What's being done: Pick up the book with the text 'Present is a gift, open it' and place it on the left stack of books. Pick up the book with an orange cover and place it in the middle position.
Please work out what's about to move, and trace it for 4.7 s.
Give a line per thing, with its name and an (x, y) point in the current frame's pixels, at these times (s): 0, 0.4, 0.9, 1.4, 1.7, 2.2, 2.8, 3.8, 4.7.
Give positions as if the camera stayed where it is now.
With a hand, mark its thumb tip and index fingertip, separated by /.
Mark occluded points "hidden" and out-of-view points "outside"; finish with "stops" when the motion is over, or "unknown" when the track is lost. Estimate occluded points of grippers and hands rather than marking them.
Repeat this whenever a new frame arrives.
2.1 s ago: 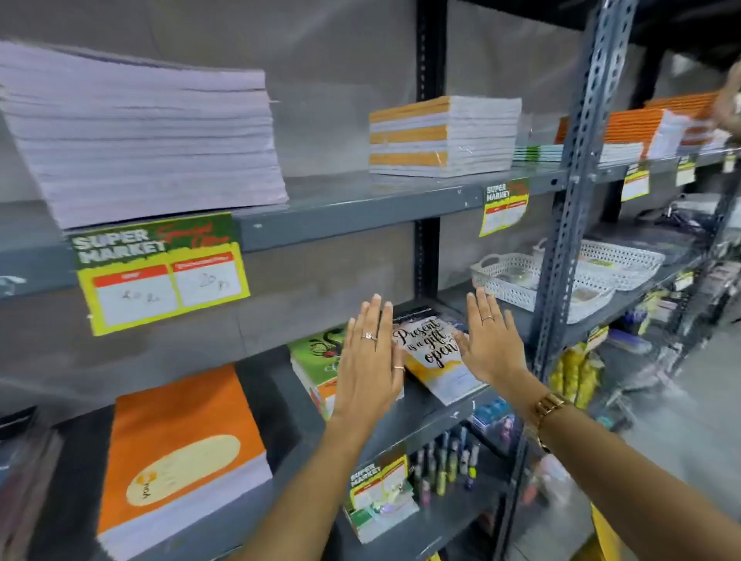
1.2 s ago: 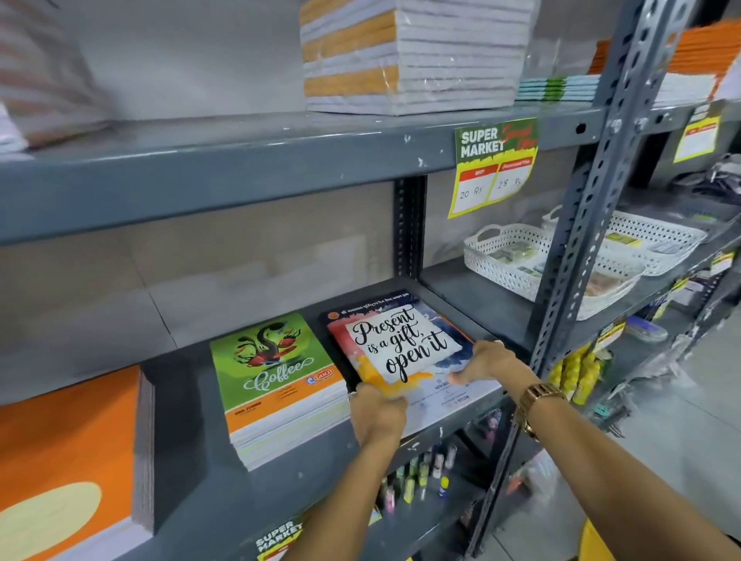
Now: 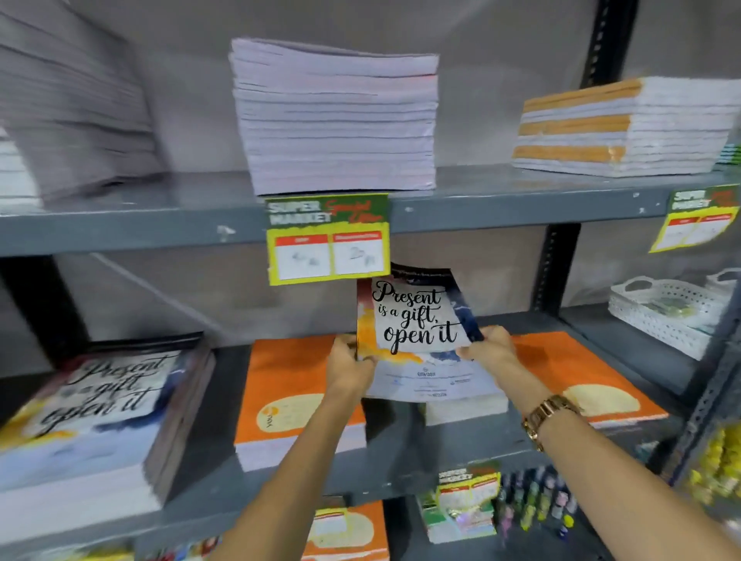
'Present is a gift, open it' book: (419, 335) (281, 335) (137, 390) (147, 396) (150, 401) (135, 394) stops
orange cover book: (573, 376) (573, 376) (573, 376) (573, 376) (573, 376) (573, 376) (573, 376) (575, 368) (491, 329)
left hand: (372, 358)/(363, 343) (189, 373)/(197, 362) outside/(3, 420) outside outside (118, 411)/(124, 383) (394, 340)/(398, 331) (568, 399)/(562, 389) (466, 361)/(475, 348)
right hand: (454, 355)/(463, 348) (314, 361)/(316, 352) (165, 424)/(160, 396) (159, 433)/(175, 406) (158, 436)/(179, 400) (238, 385)/(234, 364) (505, 397)/(495, 367) (605, 395)/(635, 390) (522, 359)/(543, 349)

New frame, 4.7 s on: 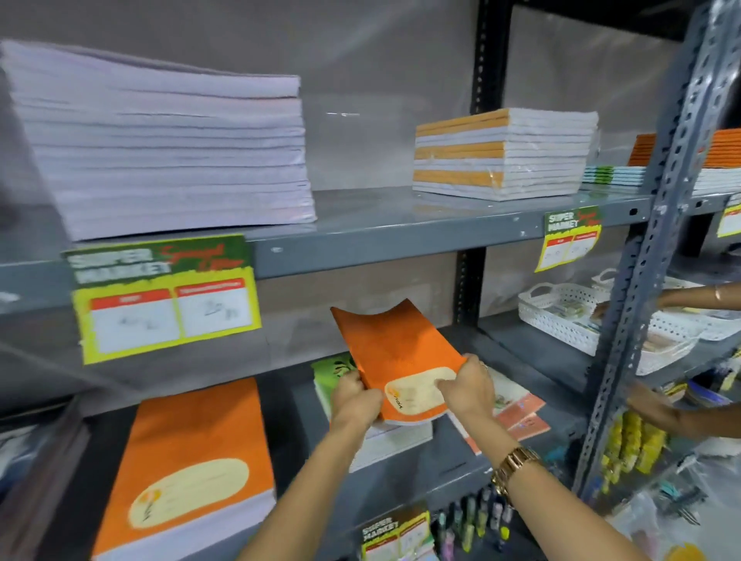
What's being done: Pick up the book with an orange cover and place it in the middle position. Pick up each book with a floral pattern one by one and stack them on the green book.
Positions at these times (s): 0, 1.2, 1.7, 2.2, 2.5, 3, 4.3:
orange cover book: (402, 359) (180, 450) (192, 448) stops
floral pattern book: (507, 399) (507, 399) (507, 399) (507, 399) (474, 386) (476, 393) (398, 335)
left hand: (379, 398)/(386, 384) (130, 491)/(124, 490) (204, 475)/(207, 440) (386, 431)/(384, 404) (449, 452)/(446, 421) (472, 452)/(453, 428) (401, 504)/(404, 461)
right hand: (438, 383)/(457, 370) (243, 461)/(258, 461) (300, 426)/(303, 417) (456, 396)/(460, 381) (505, 407)/(526, 396) (507, 414)/(529, 396) (446, 330)/(457, 334)

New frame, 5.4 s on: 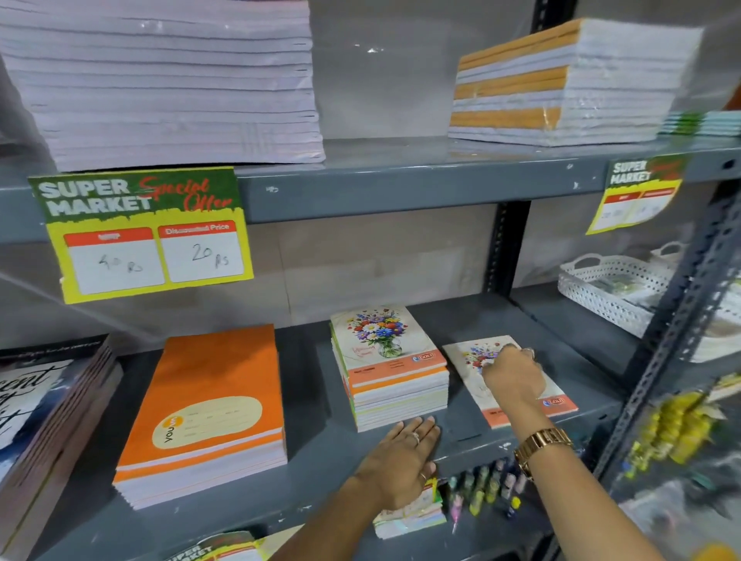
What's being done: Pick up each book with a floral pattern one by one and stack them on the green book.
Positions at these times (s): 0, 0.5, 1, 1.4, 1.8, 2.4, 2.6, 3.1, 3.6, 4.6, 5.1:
floral pattern book: (504, 376) (512, 371) (512, 359) (502, 322) (406, 302) (380, 338) stops
left hand: (433, 457)/(438, 417) (473, 444)/(474, 404) (474, 445)/(469, 407) (441, 454)/(448, 417) (408, 468)/(420, 426) (381, 445)/(383, 446) (363, 393)/(361, 379) (381, 392)/(363, 364) (379, 402)/(365, 367) (379, 382)/(364, 344) (377, 385)/(368, 345)
right hand: (496, 368)/(509, 357) (516, 405)/(554, 397) (526, 380)/(564, 364) (529, 315)/(548, 304) (457, 307)/(455, 315) (428, 338)/(440, 338) (426, 337)/(440, 341) (443, 350)/(441, 364) (444, 356)/(433, 364) (436, 372)/(427, 354) (433, 374)/(423, 360)

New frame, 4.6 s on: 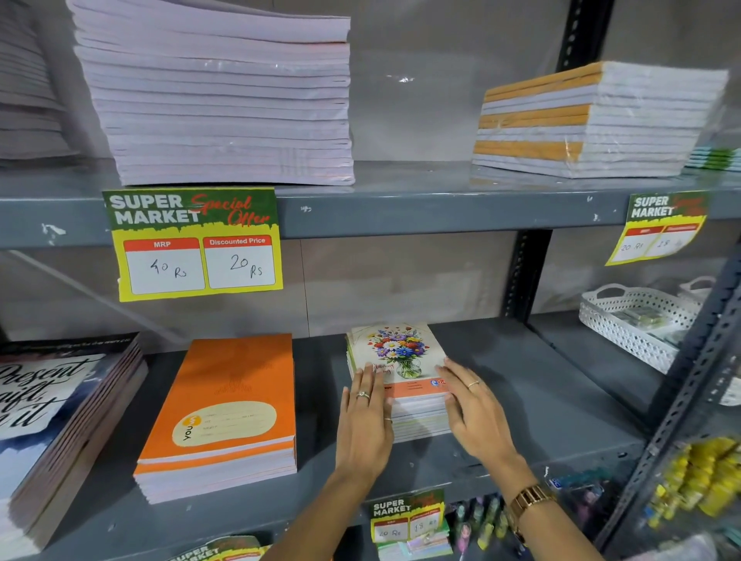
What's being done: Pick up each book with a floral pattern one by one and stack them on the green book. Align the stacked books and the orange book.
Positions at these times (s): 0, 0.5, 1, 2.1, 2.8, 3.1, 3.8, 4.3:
left hand: (391, 397)/(378, 359) (389, 401)/(382, 360) (385, 393)/(381, 362) (263, 425)/(258, 389) (292, 413)/(289, 378) (343, 390)/(332, 364) (353, 361)/(379, 363) (358, 366)/(382, 369)
right hand: (449, 393)/(440, 374) (445, 394)/(436, 380) (445, 399)/(435, 388) (335, 418)/(341, 394) (393, 391)/(399, 366) (446, 373)/(453, 353) (444, 340)/(419, 360) (437, 353)/(425, 373)

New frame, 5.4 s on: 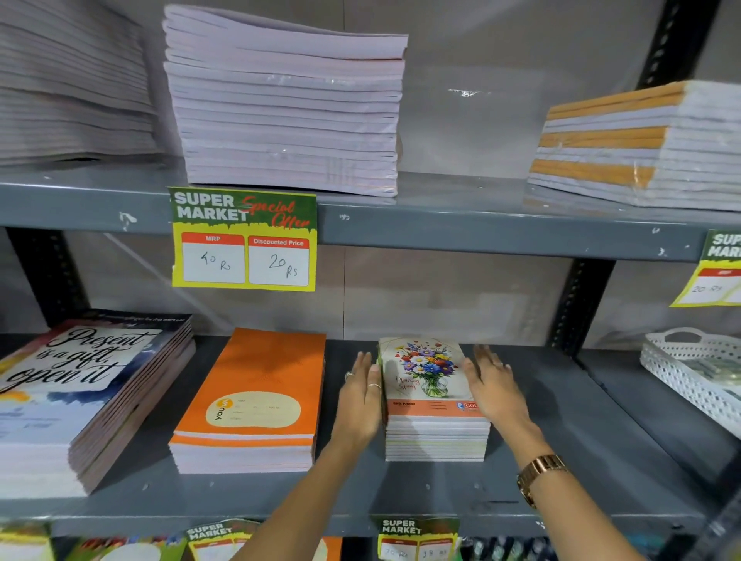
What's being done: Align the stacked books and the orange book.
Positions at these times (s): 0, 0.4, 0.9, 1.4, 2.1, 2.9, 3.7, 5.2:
orange cover book: (259, 384) (259, 384) (260, 384) (252, 386) (251, 388) (253, 386) (236, 390) (236, 390)
left hand: (376, 363)/(367, 347) (293, 364)/(285, 344) (241, 423)/(244, 390) (215, 443)/(241, 406) (230, 435)/(240, 394) (223, 429)/(232, 435) (132, 450)/(158, 389) outside
right hand: (465, 356)/(475, 346) (383, 358)/(390, 336) (272, 414)/(286, 384) (229, 448)/(283, 389) (232, 441)/(287, 398) (257, 422)/(287, 442) (215, 418)/(239, 388) outside/(46, 397)

